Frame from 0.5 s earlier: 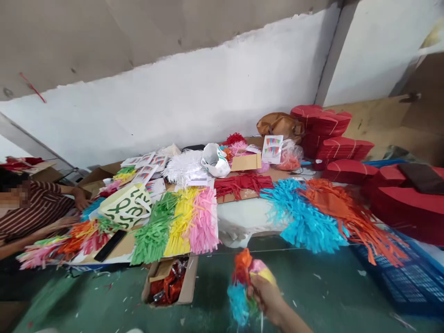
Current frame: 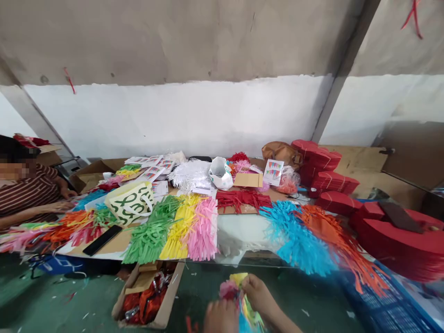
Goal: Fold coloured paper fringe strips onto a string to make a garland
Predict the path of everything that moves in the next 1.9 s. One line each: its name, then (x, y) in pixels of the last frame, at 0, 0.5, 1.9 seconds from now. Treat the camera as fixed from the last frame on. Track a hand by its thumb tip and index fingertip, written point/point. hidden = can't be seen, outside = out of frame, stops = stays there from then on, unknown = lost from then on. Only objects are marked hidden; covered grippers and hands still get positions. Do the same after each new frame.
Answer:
multicoloured paper fringe garland on a string: (239, 301) (231, 299) (201, 289)
left hand: (234, 308)/(236, 312) (237, 312)/(233, 284) (222, 287)/(224, 296)
right hand: (240, 284)/(245, 292) (236, 303)/(243, 304) unknown

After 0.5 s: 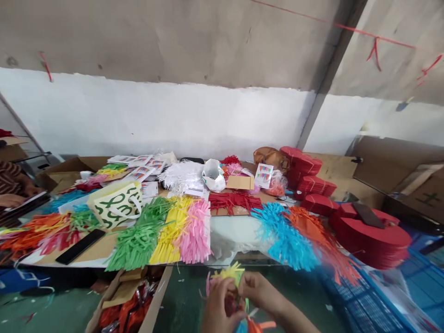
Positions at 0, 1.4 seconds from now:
multicoloured paper fringe garland on a string: (231, 294) (199, 288)
left hand: (235, 307)/(231, 280) (219, 284)/(221, 293)

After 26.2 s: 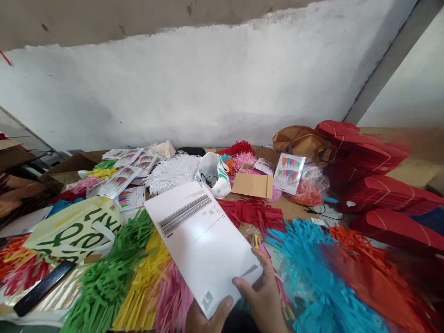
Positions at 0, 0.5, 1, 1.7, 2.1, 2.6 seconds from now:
white printed packaging bag: (203, 242) (219, 237) (230, 234) (236, 280) (231, 280) (230, 276)
right hand: (241, 277)/(253, 252) (241, 269)/(239, 269) (226, 308)/(224, 312) (259, 239)/(263, 252) (253, 252)/(252, 268) (247, 249)/(244, 267)

